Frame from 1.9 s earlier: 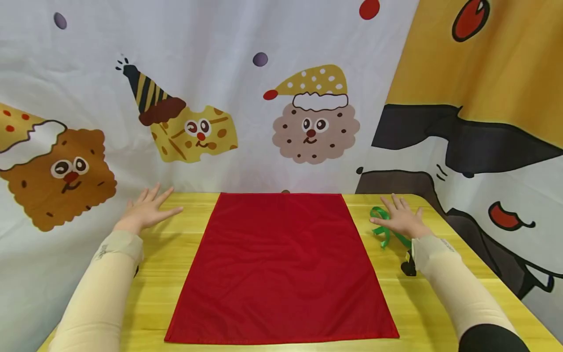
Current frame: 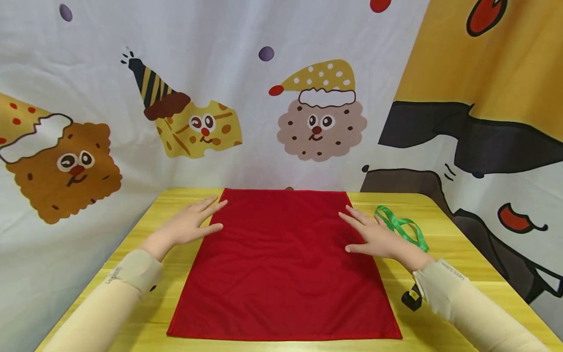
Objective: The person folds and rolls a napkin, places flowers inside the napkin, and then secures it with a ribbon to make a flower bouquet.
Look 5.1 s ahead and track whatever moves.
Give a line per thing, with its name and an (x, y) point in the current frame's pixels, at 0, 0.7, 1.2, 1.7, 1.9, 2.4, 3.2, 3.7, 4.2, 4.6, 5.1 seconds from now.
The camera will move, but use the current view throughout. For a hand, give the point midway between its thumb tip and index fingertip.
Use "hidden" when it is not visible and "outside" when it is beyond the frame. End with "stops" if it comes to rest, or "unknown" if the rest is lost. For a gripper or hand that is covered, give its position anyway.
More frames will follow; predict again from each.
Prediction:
left hand: (225, 215) (286, 299) (290, 331) (285, 337) unknown
right hand: (344, 232) (328, 294) (362, 330) (370, 337) (369, 337) (368, 330) (366, 297) (369, 280) (369, 266) (364, 251) (353, 237)

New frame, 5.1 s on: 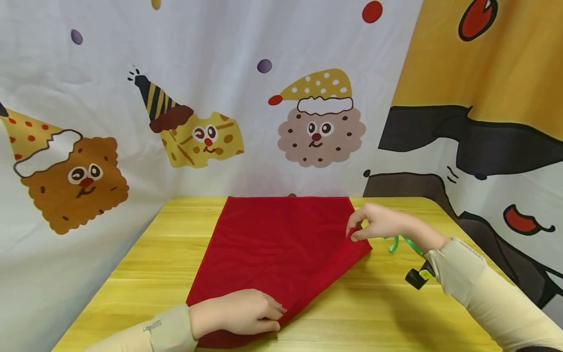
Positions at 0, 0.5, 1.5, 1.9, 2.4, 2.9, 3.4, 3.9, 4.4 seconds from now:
red cloth napkin: (281, 255) (280, 254) (278, 253) (275, 252) (274, 248) (268, 246) (262, 245) (256, 243) (251, 241)
left hand: (281, 329) (274, 316) (261, 279) (257, 273) (250, 267) (246, 262) (238, 257) (232, 252) (225, 249)
right hand: (353, 241) (344, 225) (325, 202) (317, 195) (304, 186) (294, 181) (282, 175) (274, 172) (266, 171)

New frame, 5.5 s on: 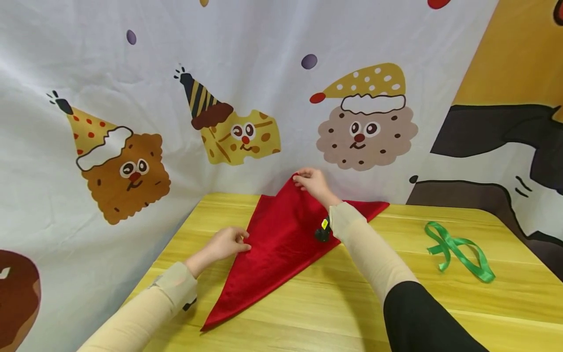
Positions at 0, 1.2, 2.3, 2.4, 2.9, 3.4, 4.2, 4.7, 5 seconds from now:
left hand: (250, 244) (247, 252) (240, 255) (240, 255) (241, 256) (241, 256) (241, 254) (239, 262) (235, 271)
right hand: (295, 176) (284, 189) (277, 199) (276, 201) (272, 204) (275, 204) (285, 236) (276, 269) (270, 279)

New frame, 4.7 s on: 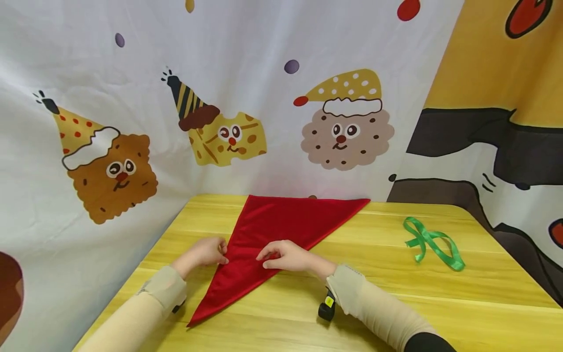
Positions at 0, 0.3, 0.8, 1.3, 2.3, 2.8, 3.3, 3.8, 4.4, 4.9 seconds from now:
left hand: (227, 259) (222, 268) (215, 276) (212, 282) (210, 288) (210, 287) (210, 288) (207, 292) (212, 288) (213, 286)
right hand: (262, 264) (256, 274) (235, 288) (221, 304) (219, 316) (220, 313) (223, 306) (226, 295) (227, 292) (228, 280)

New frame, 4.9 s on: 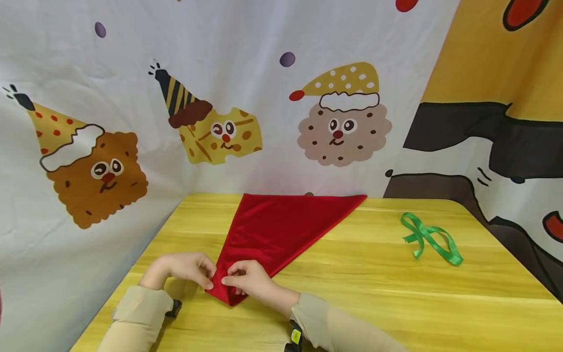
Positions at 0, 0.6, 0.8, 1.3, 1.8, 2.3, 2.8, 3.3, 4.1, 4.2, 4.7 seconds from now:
left hand: (209, 290) (216, 286) (215, 287) (217, 287) (217, 286) (214, 289) (216, 291) (215, 293) (215, 295) (215, 294) (225, 281)
right hand: (224, 283) (229, 273) (231, 275) (234, 272) (236, 279) (234, 293) (237, 299) (239, 296) (241, 298) stops

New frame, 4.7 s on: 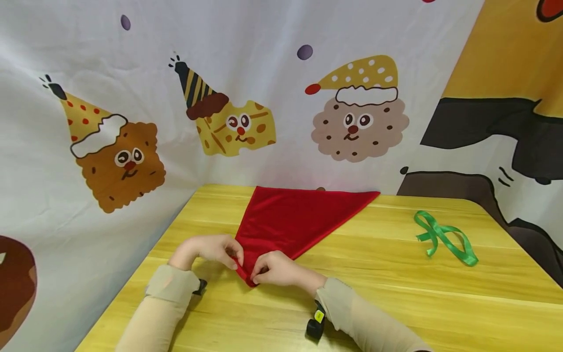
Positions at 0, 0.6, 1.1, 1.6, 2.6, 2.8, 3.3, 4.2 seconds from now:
left hand: (238, 270) (249, 258) (255, 256) (256, 251) (249, 250) (249, 250) (250, 253) (244, 258)
right hand: (255, 283) (255, 272) (263, 260) (269, 265) (271, 266) (269, 270) (267, 274) (265, 276)

